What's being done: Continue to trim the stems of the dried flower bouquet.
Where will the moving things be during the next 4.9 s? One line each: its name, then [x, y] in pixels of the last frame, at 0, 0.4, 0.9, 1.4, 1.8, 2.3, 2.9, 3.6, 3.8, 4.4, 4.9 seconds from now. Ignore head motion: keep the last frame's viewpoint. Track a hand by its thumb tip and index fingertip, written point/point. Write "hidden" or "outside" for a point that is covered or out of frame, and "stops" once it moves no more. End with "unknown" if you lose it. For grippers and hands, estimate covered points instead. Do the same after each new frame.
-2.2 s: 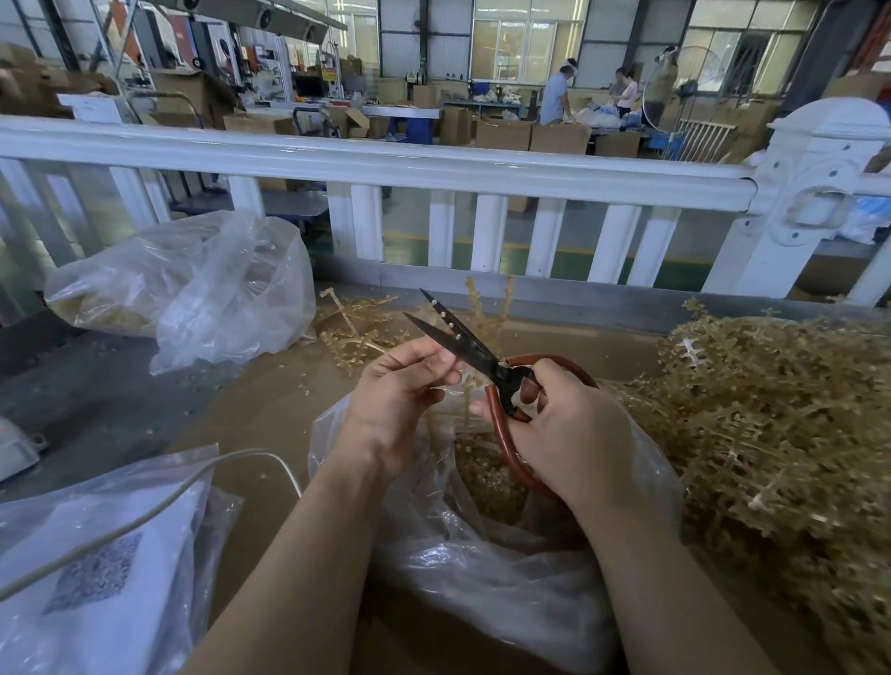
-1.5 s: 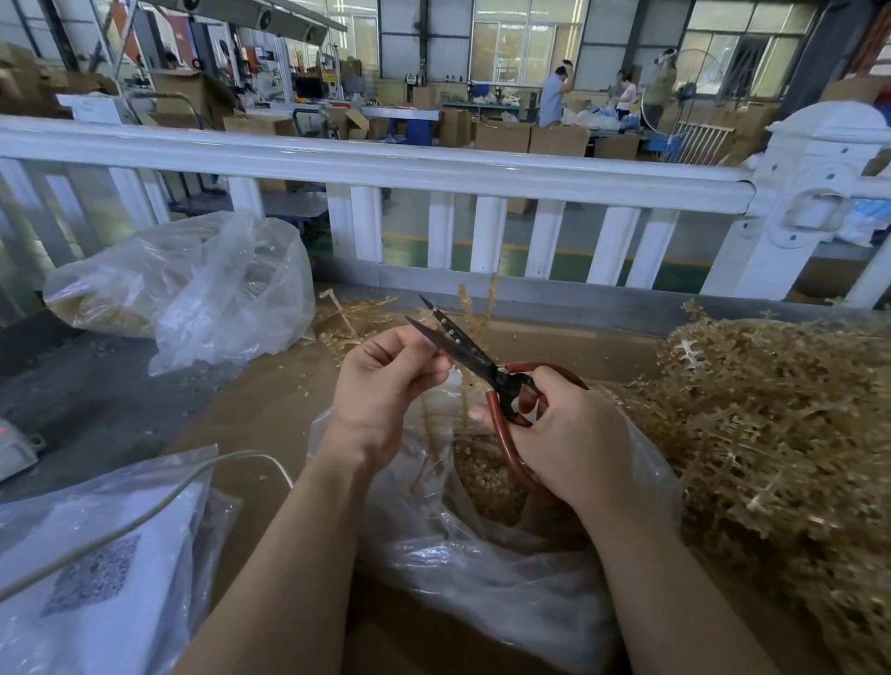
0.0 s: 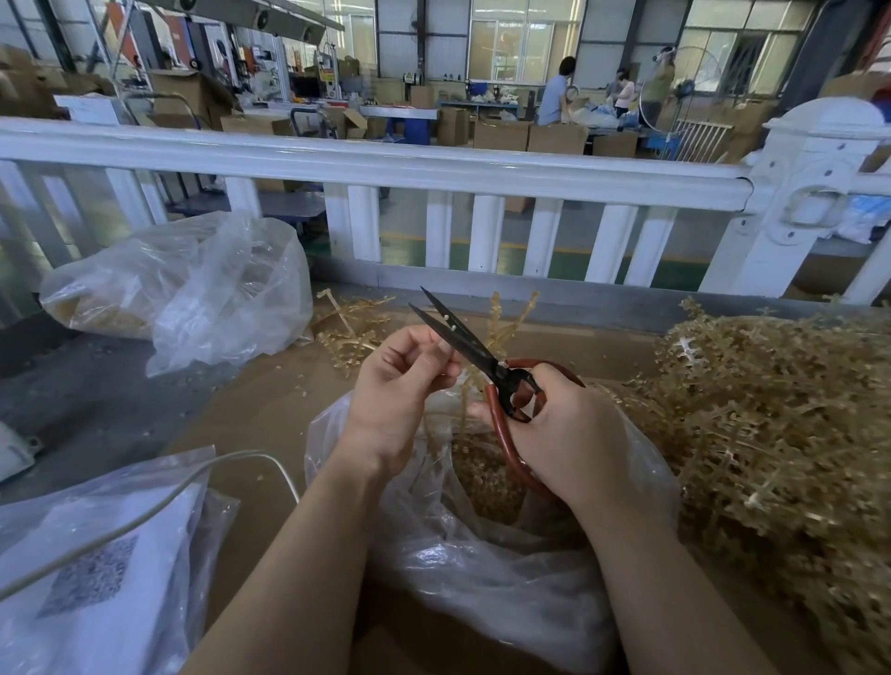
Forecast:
red-handled scissors: [504, 377] [503, 377] [502, 378] [500, 381] [502, 377] [499, 378] [528, 359] [516, 353] [523, 349] [552, 338] [597, 326]
golden dried flower sprig: [480, 348] [477, 348] [478, 347] [477, 350] [481, 351] [484, 360] [448, 324] [465, 330] [468, 323] [496, 341] [455, 347]
left hand: [447, 346]/[453, 351] [442, 344]/[444, 350] [438, 346]/[441, 345] [432, 344]/[441, 343] [438, 351]/[445, 350] [441, 356]/[452, 358] [395, 337]/[404, 337] [423, 342]/[450, 330] [423, 327]/[449, 328] [519, 422]/[515, 409] [486, 381]/[489, 371]
right hand: [476, 402]/[514, 402] [482, 396]/[517, 407] [471, 404]/[506, 397] [470, 410]/[502, 396] [471, 402]/[507, 394] [467, 405]/[506, 397] [493, 376]/[512, 384] [482, 379]/[492, 363] [488, 376]/[496, 363] [509, 372]/[517, 358] [543, 351]/[545, 347]

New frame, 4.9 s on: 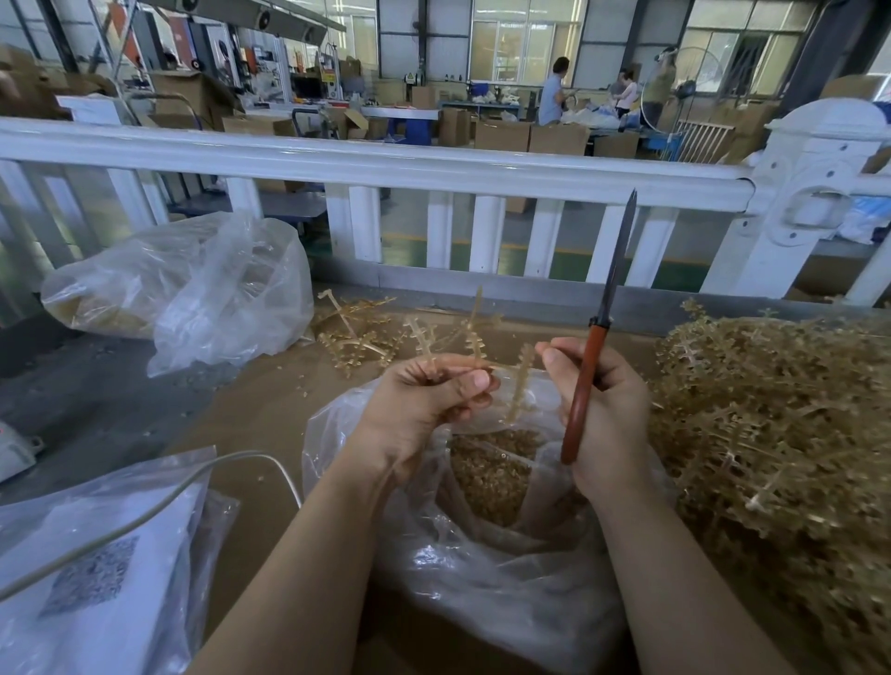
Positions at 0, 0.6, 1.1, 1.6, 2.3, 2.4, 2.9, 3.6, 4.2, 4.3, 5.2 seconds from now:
red-handled scissors: [599, 327] [586, 333] [579, 338] [576, 338] [567, 344] [584, 341] [597, 339] [596, 340] [583, 332] [580, 333] [556, 348]
golden dried flower sprig: [457, 348] [452, 339] [437, 327] [431, 325] hidden hidden hidden hidden hidden hidden hidden
golden dried flower sprig: hidden hidden hidden hidden hidden hidden hidden [530, 286] [526, 352] [522, 354] [500, 359]
left hand: [488, 382]/[491, 372] [471, 358]/[471, 349] [432, 339]/[428, 323] [437, 361]/[423, 317] [463, 353]/[463, 332] [512, 359]/[528, 357] [577, 375]/[581, 396] [494, 295]/[501, 285] [517, 390]/[518, 367] [513, 393]/[517, 373] [478, 346]/[503, 364]
right hand: [545, 352]/[547, 348] [540, 360]/[544, 355] [537, 362]/[544, 356] [533, 364]/[539, 359] [528, 364]/[531, 365] [540, 359]/[542, 358] [555, 352]/[562, 346] [552, 352]/[547, 372] [531, 363]/[540, 365] [527, 367]/[536, 365] [504, 386]/[505, 380]

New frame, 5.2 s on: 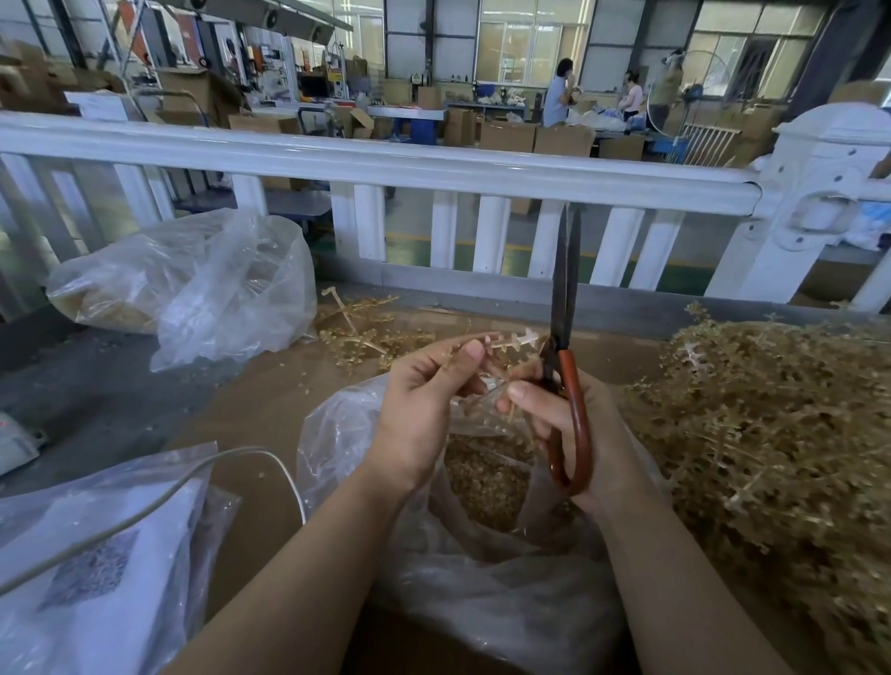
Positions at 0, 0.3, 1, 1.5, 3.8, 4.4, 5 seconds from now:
red-handled scissors: [558, 349] [561, 350] [568, 344] [559, 349] [596, 346] [622, 337] [595, 332]
golden dried flower sprig: [501, 359] [494, 359] [459, 351] [449, 354] hidden hidden hidden
golden dried flower sprig: hidden hidden hidden hidden hidden [556, 322] [535, 344]
left hand: [480, 346]/[504, 364] [471, 343]/[497, 380] [434, 337]/[447, 351] [425, 339]/[422, 337] [590, 375]/[590, 380] [523, 331]/[534, 293] [489, 355]/[510, 297]
right hand: [505, 386]/[507, 380] [509, 386]/[506, 382] [524, 380]/[510, 371] [517, 385]/[507, 376] [569, 368]/[567, 368] [571, 352]/[564, 367] [551, 354]/[545, 357]

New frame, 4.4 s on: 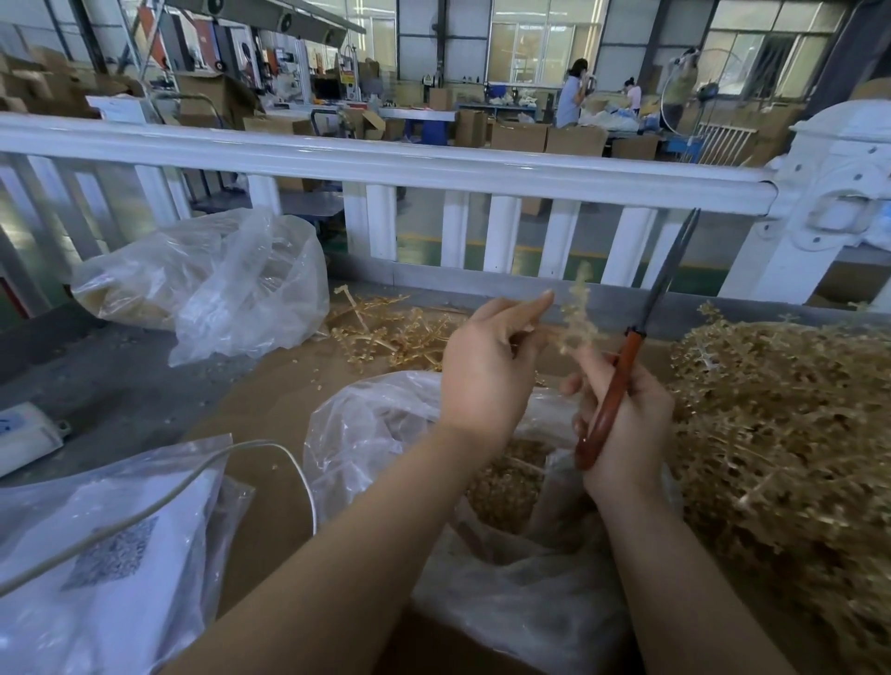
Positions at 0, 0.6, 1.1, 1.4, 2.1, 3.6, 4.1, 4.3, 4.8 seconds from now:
red-handled scissors: [635, 335] [607, 329] [623, 335] [623, 334] [625, 337] [596, 333] [589, 336] [582, 337] [524, 372]
golden dried flower sprig: [568, 320] [547, 341] [533, 351] [531, 343] [528, 345] [526, 344] [528, 348] [526, 346] [481, 334]
left hand: [534, 329]/[546, 291] [501, 352]/[522, 294] [491, 350]/[511, 292] [478, 346]/[494, 283] [482, 358]/[479, 287] [515, 362]/[526, 366] [515, 371]/[533, 382] [512, 364]/[527, 373] [466, 339]/[482, 337]
right hand: [582, 350]/[575, 365] [563, 351]/[557, 354] [564, 350]/[561, 351] [561, 353]/[560, 353] [562, 358]/[566, 344] [532, 369]/[551, 360] [531, 373]/[546, 362] [527, 367]/[545, 361] [488, 395]/[532, 382]

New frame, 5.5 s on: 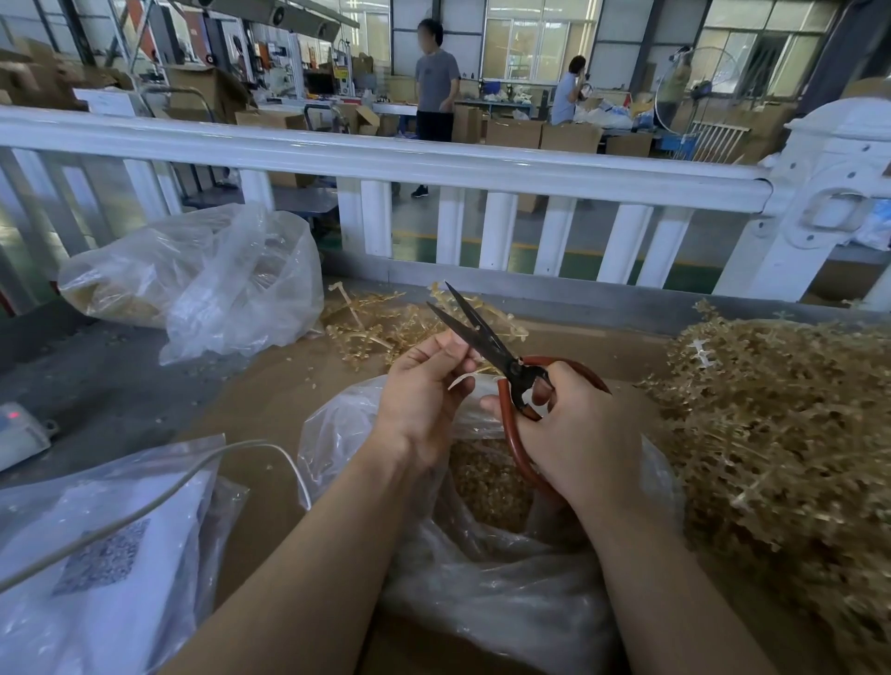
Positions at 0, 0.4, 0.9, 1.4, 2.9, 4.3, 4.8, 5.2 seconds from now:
red-handled scissors: [518, 374] [518, 376] [516, 377] [516, 378] [574, 338] [599, 332] [590, 333] [563, 343]
golden dried flower sprig: [480, 334] [481, 334] [482, 335] [481, 333] [483, 352] [510, 360] [512, 369] [512, 373]
left hand: [465, 342]/[471, 348] [467, 341]/[473, 347] [464, 342]/[472, 347] [460, 342]/[472, 341] [454, 348]/[490, 345] [474, 339]/[475, 334] [486, 343]/[475, 334] [521, 365]/[517, 352]
right hand: [485, 395]/[533, 399] [486, 397]/[526, 395] [486, 401]/[536, 413] [486, 400]/[536, 415] [511, 367]/[533, 372] [536, 363]/[556, 362] [525, 371]/[546, 368] [506, 388]/[526, 383]

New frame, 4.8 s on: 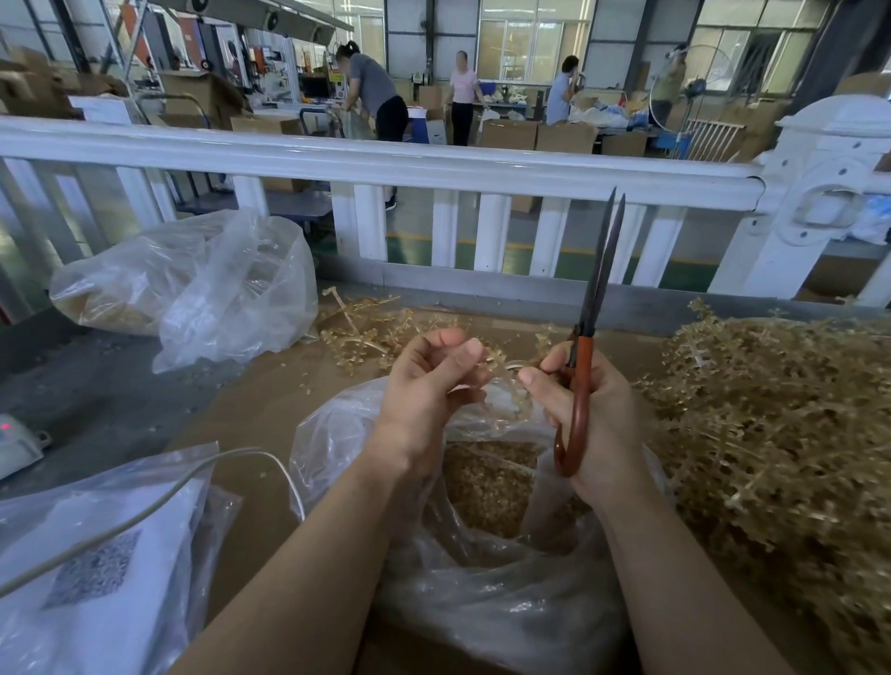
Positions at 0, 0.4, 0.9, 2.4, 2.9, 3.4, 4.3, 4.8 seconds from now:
red-handled scissors: [582, 335] [554, 346] [555, 345] hidden [629, 346] [618, 348] [607, 328] [572, 340]
golden dried flower sprig: [504, 373] [504, 377] [414, 350] [421, 340] stops
golden dried flower sprig: hidden hidden hidden hidden hidden [575, 328] [546, 339] [511, 345]
left hand: [478, 347]/[467, 338] [513, 368]/[510, 355] [400, 334]/[414, 343] unknown
right hand: [518, 374]/[538, 371] [499, 392]/[518, 387] [501, 383]/[521, 387] unknown

